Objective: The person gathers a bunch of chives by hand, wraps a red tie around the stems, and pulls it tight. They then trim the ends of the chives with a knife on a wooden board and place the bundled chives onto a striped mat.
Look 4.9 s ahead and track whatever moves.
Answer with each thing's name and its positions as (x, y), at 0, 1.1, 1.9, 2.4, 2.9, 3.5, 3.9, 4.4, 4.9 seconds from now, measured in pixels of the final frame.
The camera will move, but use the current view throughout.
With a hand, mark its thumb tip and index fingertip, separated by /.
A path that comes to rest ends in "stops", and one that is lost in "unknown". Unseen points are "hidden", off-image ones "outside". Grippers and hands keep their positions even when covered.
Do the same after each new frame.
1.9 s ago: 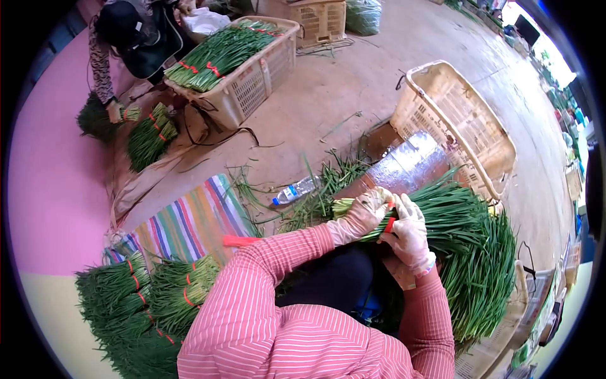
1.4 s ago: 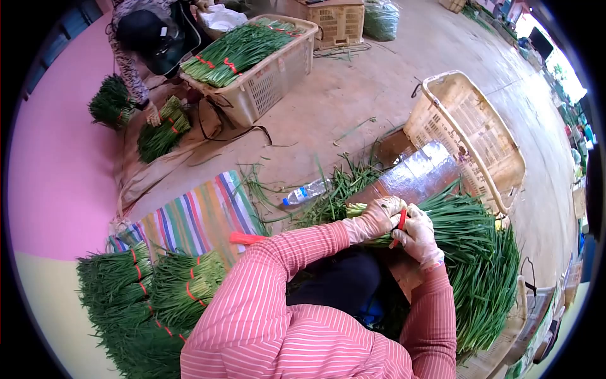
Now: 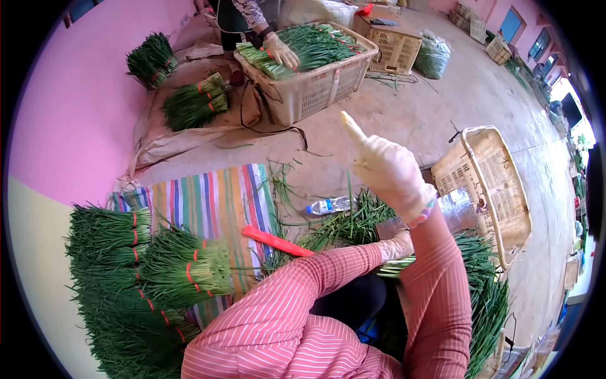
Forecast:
bunch of green chives: (454, 254) (438, 261) (437, 259) (437, 259) (437, 258) (443, 259) (440, 261) (445, 281) (436, 262)
red tie band: hidden (420, 265) (420, 265) (420, 264) (421, 265) (420, 260) (417, 263) (429, 287) (444, 288)
left hand: (341, 156)/(339, 156) (424, 252)/(419, 246) (423, 252)/(419, 246) (423, 252)/(420, 246) (424, 252)/(418, 246) (424, 246)/(422, 247) (424, 252)/(422, 249) (430, 281)/(430, 275) (445, 285)/(448, 283)
right hand: (367, 162)/(354, 125) (427, 256)/(440, 240) unknown

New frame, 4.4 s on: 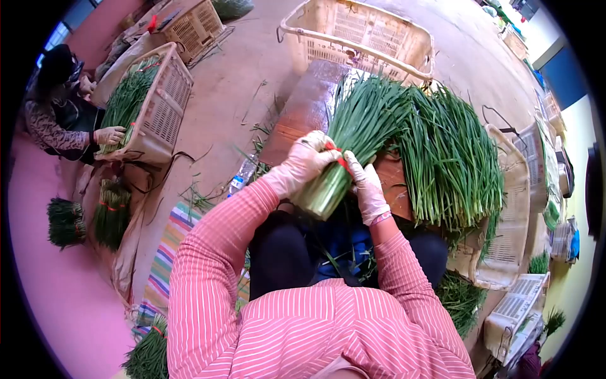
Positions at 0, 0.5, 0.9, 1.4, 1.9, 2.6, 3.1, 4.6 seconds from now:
bunch of green chives: (352, 140) (311, 137) (308, 139) (316, 146) (310, 142) (294, 138) (293, 140) (287, 140)
red tie band: (341, 160) (351, 147) (338, 160) (340, 156) hidden hidden hidden hidden
left hand: (335, 154)/(330, 150) (350, 144)/(347, 140) (349, 146)/(354, 143) (351, 142)/(348, 143) (357, 141)/(353, 140) (356, 142)/(353, 139) (355, 143)/(352, 139) (358, 146)/(353, 142)
right hand: (347, 155)/(346, 152) (366, 135)/(367, 120) (343, 183)/(370, 136) (411, 156)/(411, 148) (369, 187)/(375, 180) (370, 188)/(375, 188) (367, 191)/(375, 190) (344, 181)/(355, 136)

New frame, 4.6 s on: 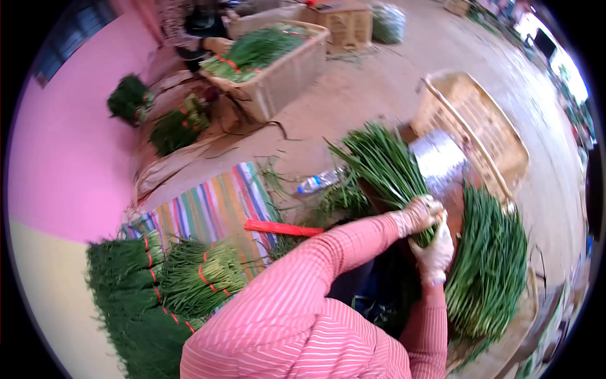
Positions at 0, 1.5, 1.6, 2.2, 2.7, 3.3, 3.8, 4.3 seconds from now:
bunch of green chives: (393, 180) (418, 152) (408, 162) (350, 225) (349, 256) (359, 256) (373, 263) (396, 235)
red tie band: hidden (427, 162) (412, 164) (349, 218) (359, 243) (358, 252) (371, 254) (373, 213)
left hand: (440, 221)/(438, 215) (356, 80)/(394, 73) (350, 91)/(392, 83) (333, 177)/(356, 174) (346, 186)/(370, 179) (358, 199)/(376, 179) (373, 190)/(395, 171) (442, 130)/(437, 141)
right hand: (413, 241)/(445, 212) (479, 251)/(537, 187) (447, 236)/(509, 157) (360, 254)/(394, 200) (341, 242)/(367, 182) (368, 251)/(383, 257) (386, 266)/(401, 281) (445, 311)/(471, 327)

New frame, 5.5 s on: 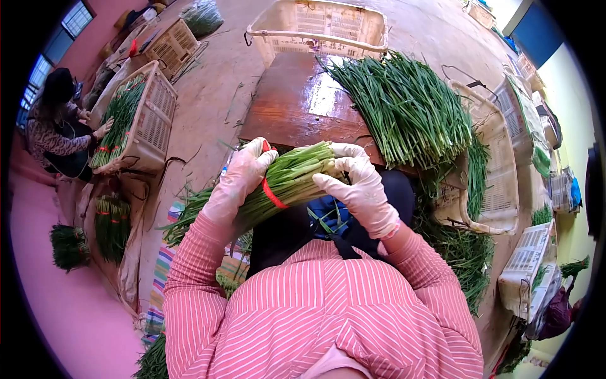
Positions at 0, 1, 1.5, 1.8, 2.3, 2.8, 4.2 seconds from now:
bunch of green chives: (263, 188) (238, 205) stops
red tie band: (271, 194) (290, 200) (299, 199) stops
left hand: (273, 153)/(270, 157) (287, 159)/(278, 155) (290, 159)/(283, 152) stops
right hand: (315, 187)/(316, 167) (362, 170)/(359, 163) (339, 181)/(345, 173) (339, 181)/(343, 173) (340, 182)/(343, 181) (340, 183)/(343, 183) (364, 160)/(360, 144)

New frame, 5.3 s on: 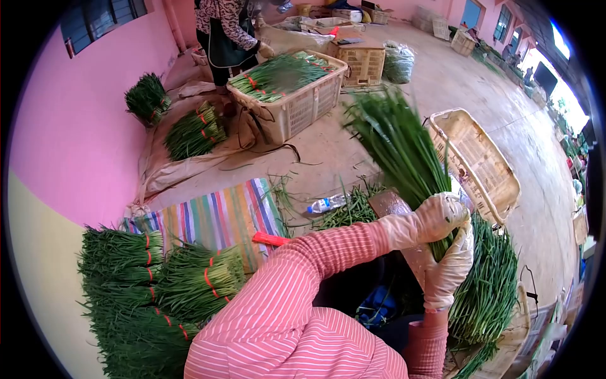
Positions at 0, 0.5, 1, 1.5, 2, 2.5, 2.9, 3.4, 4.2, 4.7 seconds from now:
bunch of green chives: (417, 175) (407, 203) (415, 213) (414, 213) (414, 213) (413, 210) stops
left hand: (463, 222)/(457, 220) (440, 231)/(438, 233) stops
right hand: (427, 243)/(470, 221) (417, 251)/(447, 230) (470, 267)/(478, 260) (446, 254)/(449, 258) (456, 342)/(463, 338) (429, 254)/(433, 256) (439, 261)/(442, 259) (460, 318)/(468, 311) (434, 268)/(434, 272) (431, 266)/(430, 272)

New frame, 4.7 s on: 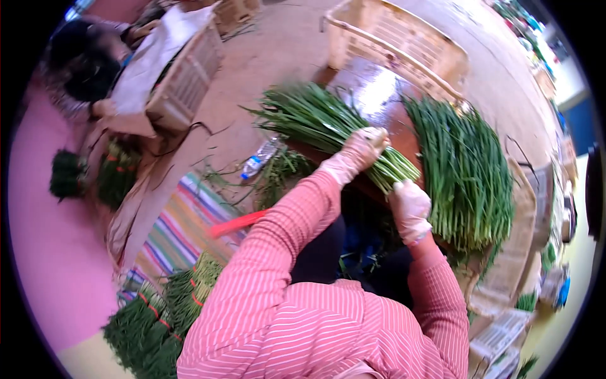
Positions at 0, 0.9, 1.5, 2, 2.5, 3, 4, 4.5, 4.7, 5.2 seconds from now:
right hand: (396, 188)/(398, 194) (392, 188)/(397, 190) (398, 190)/(401, 192) (419, 186)/(428, 186) (428, 182)/(431, 179) (402, 175)/(407, 178) (399, 183)/(405, 186) (423, 177)/(424, 171) (393, 166)/(399, 168) (396, 158)/(397, 160)

